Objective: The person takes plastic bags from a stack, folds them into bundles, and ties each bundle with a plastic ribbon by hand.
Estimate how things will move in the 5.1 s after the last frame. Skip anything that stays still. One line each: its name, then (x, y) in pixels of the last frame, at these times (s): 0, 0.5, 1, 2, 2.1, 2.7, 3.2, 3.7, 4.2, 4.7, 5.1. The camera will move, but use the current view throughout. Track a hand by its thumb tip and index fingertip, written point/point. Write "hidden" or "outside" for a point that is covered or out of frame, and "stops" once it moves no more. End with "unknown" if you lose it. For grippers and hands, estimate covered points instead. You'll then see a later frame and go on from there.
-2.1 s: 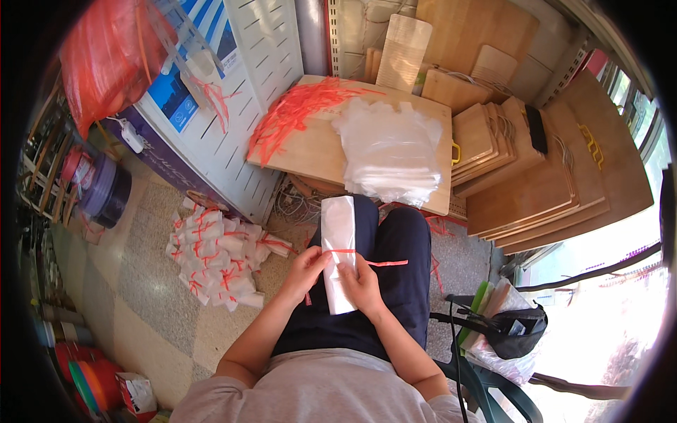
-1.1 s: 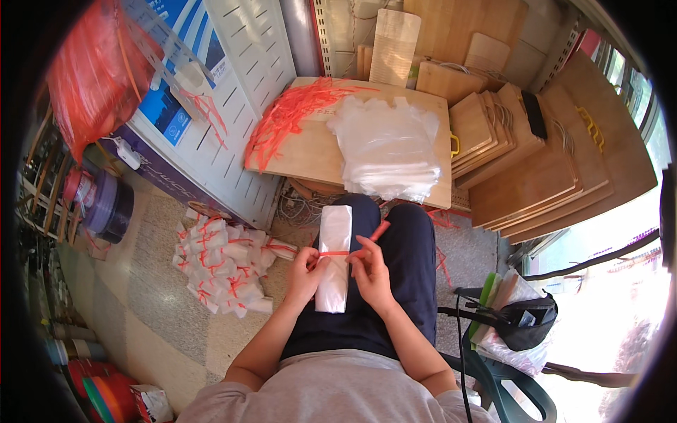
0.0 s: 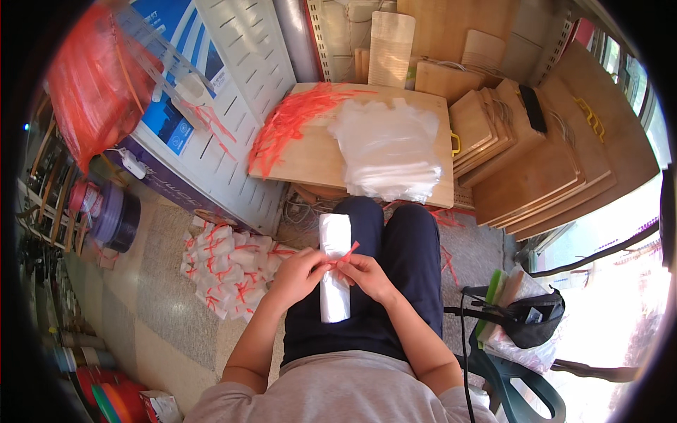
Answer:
folded white plastic bag bundle: (335, 268) (338, 278) (333, 279) (333, 280) (334, 280) (333, 282) stops
red plastic ribbon: (338, 259) (333, 281) (330, 275) (335, 280) (337, 281) (340, 278) (330, 279) stops
left hand: (328, 267)/(328, 258) (326, 272)/(332, 272) (326, 280)/(331, 272) (327, 297)/(328, 294) (328, 295)/(329, 295) (321, 286)/(329, 278) (322, 293)/(324, 287) stops
right hand: (339, 266)/(332, 270) (341, 287)/(337, 282) (337, 287)/(336, 279) (338, 290)/(329, 287) (335, 291)/(327, 288) (341, 281)/(330, 286) (331, 287)/(326, 294) (331, 287)/(326, 295) (327, 293)/(326, 290) (330, 290)/(327, 287) (333, 290)/(327, 289)

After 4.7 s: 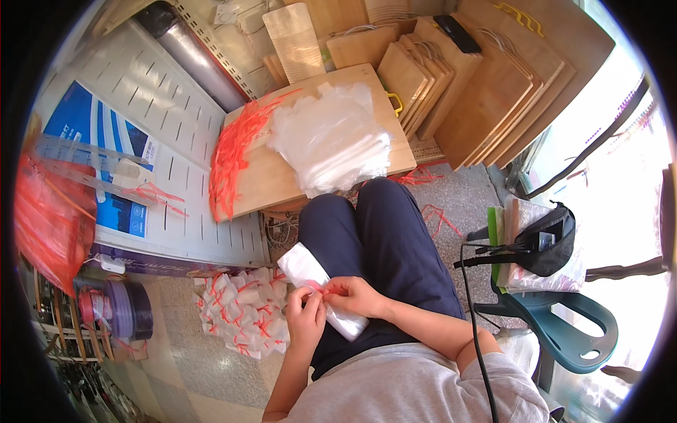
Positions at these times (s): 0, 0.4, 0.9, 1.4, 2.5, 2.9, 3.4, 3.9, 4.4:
right hand: (327, 299)/(323, 297) (328, 298)/(323, 300) (336, 298)/(334, 298) (329, 306)/(325, 305) (333, 298)/(325, 297) (334, 296)/(327, 296) (336, 298)/(327, 296) (335, 300)/(330, 286) (341, 293)/(338, 286)

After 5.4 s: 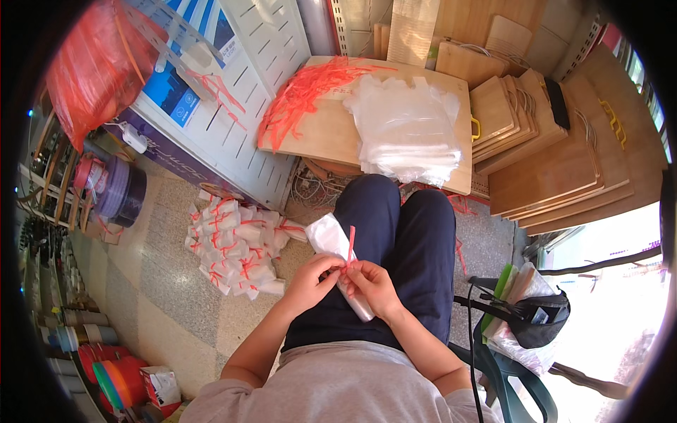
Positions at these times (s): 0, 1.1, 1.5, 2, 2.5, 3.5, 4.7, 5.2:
folded white plastic bag bundle: (341, 266) (339, 270) (339, 270) (340, 272) (339, 269) (214, 214) hidden hidden
red plastic ribbon: (348, 264) (346, 266) (349, 264) (343, 272) (341, 270) (210, 215) hidden hidden
white plastic bags with handles: hidden hidden hidden hidden hidden hidden (406, 139) (405, 122)
left hand: (339, 273)/(341, 267) (340, 277)/(341, 273) (341, 274)/(340, 269) (336, 276)/(335, 273) (316, 245)/(311, 236) (205, 223)/(220, 227) (383, 159)/(380, 141) (384, 133)/(400, 138)
right hand: (350, 269)/(344, 274) (348, 276)/(346, 276) (348, 274)/(348, 268) (348, 276)/(340, 273) (358, 278)/(371, 265) (324, 273)/(323, 258) (425, 134)/(435, 139) (420, 129)/(423, 127)

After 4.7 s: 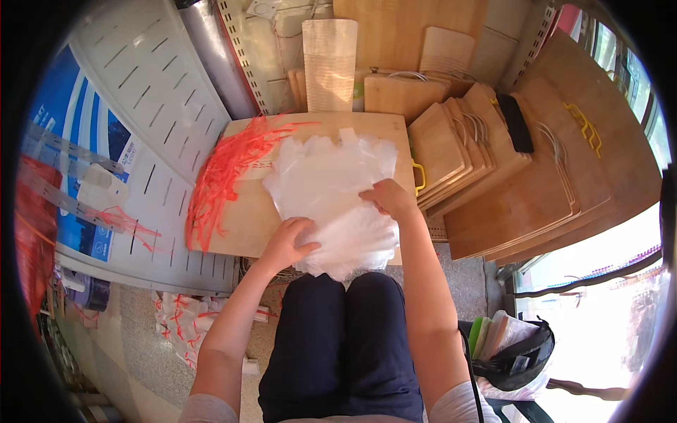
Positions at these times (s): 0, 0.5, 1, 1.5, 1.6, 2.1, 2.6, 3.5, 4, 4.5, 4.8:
white plastic bags with handles: (341, 211) (331, 201) (310, 231) (259, 358) (275, 323) (339, 256) (336, 264) (335, 251) (340, 259) (347, 317) (340, 326)
left hand: (317, 243)/(310, 222) (308, 223)/(329, 220) (267, 253)/(270, 231) (179, 347)/(201, 319) (214, 261)/(228, 232) (296, 305)/(291, 303) (299, 305)/(300, 294) (306, 311)/(317, 287) (305, 321)/(317, 310) (306, 365)/(316, 358) (303, 371)/(307, 364)
right hand: (362, 198)/(374, 201) (350, 206)/(356, 198) (345, 275)/(362, 239) (344, 368)/(336, 359) (354, 336)/(345, 330) (381, 283)/(380, 270) (387, 320)/(402, 287) (381, 305)/(365, 284) (368, 321)/(365, 311) (379, 366)/(370, 356) (379, 369)/(369, 361)

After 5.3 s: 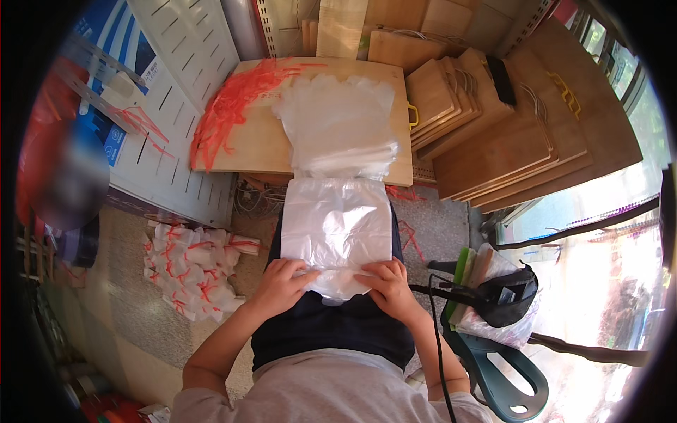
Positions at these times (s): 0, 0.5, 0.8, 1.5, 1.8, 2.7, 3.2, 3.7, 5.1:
white plastic bags with handles: (336, 235) (339, 225) (338, 223) (339, 223) (338, 238) (339, 249) (333, 257) (334, 254) (322, 309)
left hand: (302, 285)/(318, 272) (308, 251)/(300, 249) (305, 243)/(286, 235) (301, 206)/(302, 199) (288, 216)/(296, 211) (318, 244)/(321, 208) (307, 249)/(312, 228) (296, 256)/(309, 237) (300, 302)/(299, 295)
right hand: (372, 290)/(359, 278) (375, 258)/(383, 252) (377, 253)/(392, 246) (380, 207)/(380, 200) (389, 216)/(386, 214) (363, 237)/(363, 231) (372, 248)/(371, 244) (372, 258)/(370, 248) (332, 322)/(323, 306)

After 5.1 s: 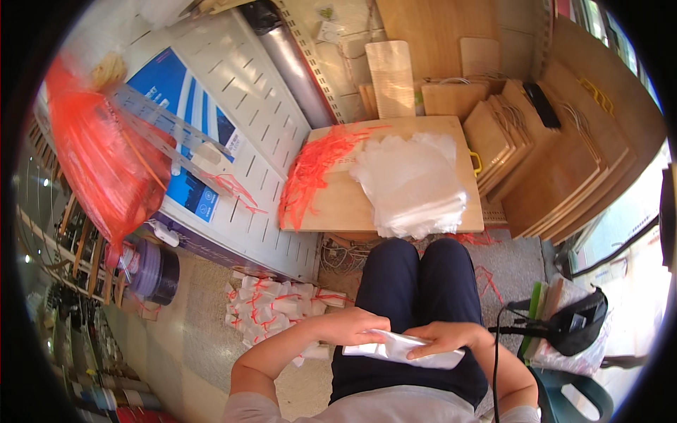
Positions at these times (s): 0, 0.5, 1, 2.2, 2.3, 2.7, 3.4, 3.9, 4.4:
white plastic bags with handles: (402, 348) (411, 312) (405, 314) (422, 271) (425, 278) (443, 305) (488, 265) (477, 269) (484, 268)
red plastic ribbon: hidden hidden hidden (392, 317) (398, 321) (407, 333) (397, 310) (406, 293) (414, 301)
left hand: (382, 341)/(381, 336) (318, 234)/(318, 232) (294, 197)/(290, 195) (356, 323)/(362, 324) (357, 327)/(361, 328) (362, 340)/(367, 342) (361, 345)/(362, 337) (361, 291)/(354, 290) (409, 303)/(408, 291)
right hand: (410, 359)/(402, 347) (415, 320)/(406, 321) (414, 319)/(405, 321) (431, 271)/(409, 270) (432, 279)/(414, 280) (448, 304)/(435, 309) (490, 266)/(479, 249) (481, 270)/(470, 273) (489, 268)/(479, 269)

